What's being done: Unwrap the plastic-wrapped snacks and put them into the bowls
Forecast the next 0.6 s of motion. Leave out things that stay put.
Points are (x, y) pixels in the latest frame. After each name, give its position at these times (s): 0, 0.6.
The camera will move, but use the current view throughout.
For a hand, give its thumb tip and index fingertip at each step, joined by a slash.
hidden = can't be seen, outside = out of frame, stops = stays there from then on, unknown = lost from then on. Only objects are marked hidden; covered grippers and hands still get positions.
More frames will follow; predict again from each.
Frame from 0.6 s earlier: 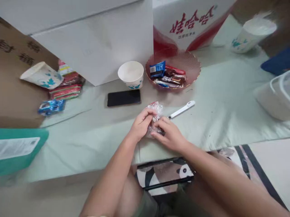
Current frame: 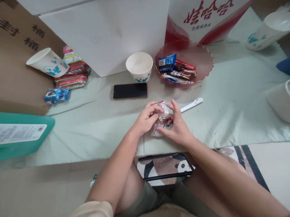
left hand: (157, 115)/(163, 113) (161, 124)/(165, 110)
right hand: (157, 127)/(167, 99) (171, 116)/(168, 107)

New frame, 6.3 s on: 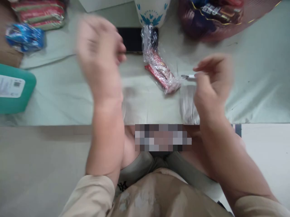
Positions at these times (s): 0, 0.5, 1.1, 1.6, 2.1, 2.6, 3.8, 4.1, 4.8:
clear plastic wrap: (157, 63) (161, 68) (171, 78) (168, 94) (163, 94) (169, 87) (170, 77) (165, 77) (164, 74)
red snack bars: (160, 73) (158, 77) (166, 81) (166, 89) (165, 89) (164, 86) (175, 86) (173, 87) (184, 89)
right hand: (203, 73)/(201, 65) (169, 97)/(169, 79) (167, 92)/(171, 94) (176, 79)/(179, 66) (174, 80)/(180, 66) (169, 80)/(177, 62) (194, 67)/(193, 70) (172, 90)/(182, 73) (180, 81)/(177, 77)

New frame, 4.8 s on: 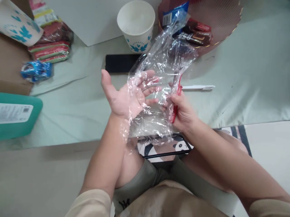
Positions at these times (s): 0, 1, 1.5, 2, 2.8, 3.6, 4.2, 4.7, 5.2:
clear plastic wrap: (156, 87) (106, 107) (122, 115) (102, 99) (97, 89) (103, 104) (135, 93) (148, 101) (148, 98)
red snack bars: (175, 99) (141, 116) (144, 126) (149, 110) (190, 29) (189, 36) stops
left hand: (108, 64)/(151, 74) (74, 75)/(99, 95) (98, 69)/(116, 94) (45, 67)/(37, 76) (57, 53)/(64, 71) (80, 76)/(104, 101) (107, 83)/(102, 90) (130, 88)/(128, 82) (112, 83)/(110, 83)
right hand: (167, 95)/(167, 90) (150, 116)/(138, 107) (142, 121)/(134, 107) (148, 123)/(143, 106) (190, 8)/(189, 6) (142, 97)/(146, 83) (183, 58)/(183, 68) (170, 81)/(171, 81) (183, 82)/(186, 69)

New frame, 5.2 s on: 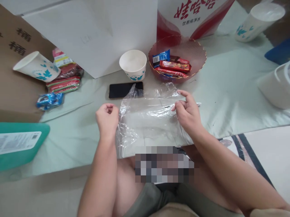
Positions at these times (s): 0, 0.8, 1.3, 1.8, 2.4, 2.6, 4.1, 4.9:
clear plastic wrap: (147, 118) (147, 119) (146, 117) (136, 114) (147, 123) (147, 121) (150, 118) (147, 109)
left hand: (116, 107)/(115, 107) (120, 109)/(119, 112) (118, 108)/(118, 116) (98, 112)/(112, 117) (102, 107)/(121, 112) (105, 105)/(119, 110) (123, 109)/(127, 114) (118, 107)/(116, 105)
right hand: (175, 103)/(175, 93) (175, 102)/(175, 95) (174, 101)/(184, 87) (175, 102)/(181, 92) (177, 96)/(180, 94) (178, 95)/(181, 93) (176, 97)/(179, 95) (172, 100)/(179, 86)

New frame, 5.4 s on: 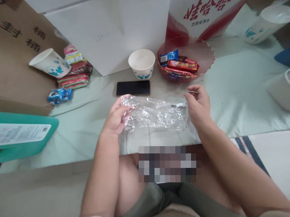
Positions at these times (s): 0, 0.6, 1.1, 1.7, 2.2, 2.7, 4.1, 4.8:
clear plastic wrap: (154, 114) (154, 128) (152, 142) (155, 131) (157, 118) (163, 113) (156, 117) (156, 115)
left hand: (131, 107)/(130, 97) (136, 118)/(138, 102) (145, 127)/(155, 113) (139, 111)/(138, 98) (158, 114)/(154, 110) (159, 116)/(158, 111) (149, 109)/(141, 97) (151, 108)/(147, 107)
right hand: (185, 95)/(187, 90) (185, 95)/(186, 92) (157, 125)/(153, 107) (152, 121)/(150, 121) (165, 103)/(163, 100) (165, 108)/(163, 112) (165, 112)/(165, 99) (160, 112)/(160, 110)

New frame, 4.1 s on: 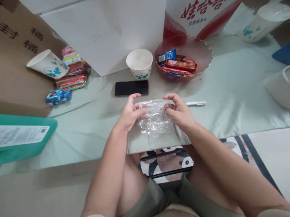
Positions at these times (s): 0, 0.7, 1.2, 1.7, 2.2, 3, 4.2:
clear plastic wrap: (155, 117) (154, 115) (154, 112) (153, 115) (152, 111) (157, 109) (140, 94)
left hand: (147, 108)/(139, 97) (150, 108)/(145, 106) (148, 109)/(143, 106) (142, 104)/(138, 109) (144, 110)/(139, 104) (157, 108)/(155, 107) (135, 95)/(132, 95)
right hand: (163, 111)/(163, 99) (159, 111)/(159, 109) (161, 105)/(162, 103) (166, 103)/(165, 112) (158, 115)/(164, 113) (158, 111)/(159, 103) (153, 117)/(165, 122)

